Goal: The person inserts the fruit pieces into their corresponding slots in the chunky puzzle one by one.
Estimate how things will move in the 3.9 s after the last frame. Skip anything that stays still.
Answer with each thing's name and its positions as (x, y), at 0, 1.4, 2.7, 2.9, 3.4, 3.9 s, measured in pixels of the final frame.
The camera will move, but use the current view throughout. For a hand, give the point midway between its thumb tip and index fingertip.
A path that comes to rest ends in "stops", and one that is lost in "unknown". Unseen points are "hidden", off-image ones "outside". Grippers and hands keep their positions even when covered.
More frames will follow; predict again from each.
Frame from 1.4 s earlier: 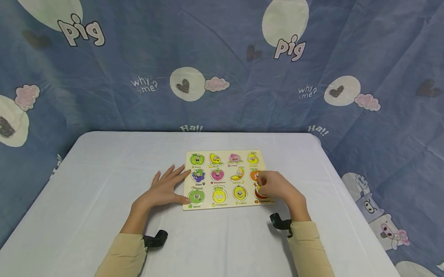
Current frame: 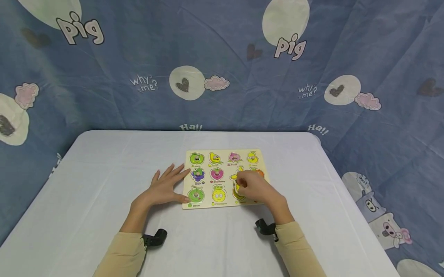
yellow pineapple puzzle piece: (237, 189) (221, 194) stops
right hand: (235, 188) (217, 192) (212, 191) (215, 188) (224, 175) (241, 162)

